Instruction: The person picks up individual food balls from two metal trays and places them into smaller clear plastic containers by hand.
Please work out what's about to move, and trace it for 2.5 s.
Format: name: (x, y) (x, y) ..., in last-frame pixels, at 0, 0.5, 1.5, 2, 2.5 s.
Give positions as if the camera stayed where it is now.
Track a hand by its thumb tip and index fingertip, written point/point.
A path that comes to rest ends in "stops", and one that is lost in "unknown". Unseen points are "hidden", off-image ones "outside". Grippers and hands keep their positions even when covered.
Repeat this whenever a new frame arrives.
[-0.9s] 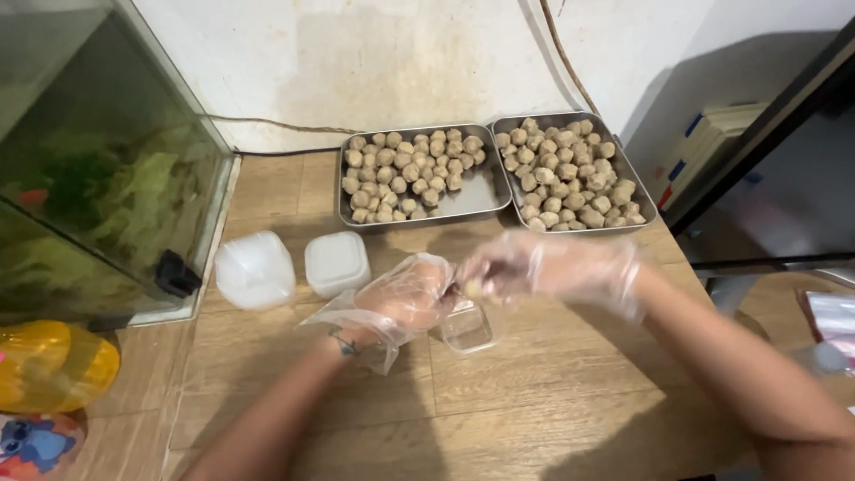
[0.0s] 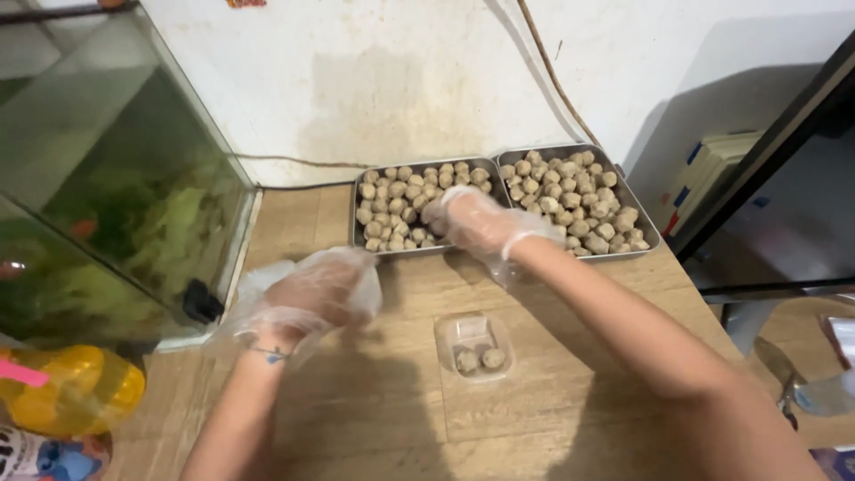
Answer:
clear plastic lid: (353, 281) (352, 284) (449, 330) (453, 333) (487, 326)
small handful of brown food balls: (430, 230) (419, 230) (474, 327) stops
left hand: (374, 310)/(378, 265) (369, 313)/(356, 279) (454, 364)/(465, 290) (442, 382)/(444, 331) (498, 357)/(499, 333)
right hand: (458, 236)/(416, 225) (428, 239)/(437, 241) (540, 363)/(500, 348) (545, 322)/(480, 306) (541, 328)/(523, 298)

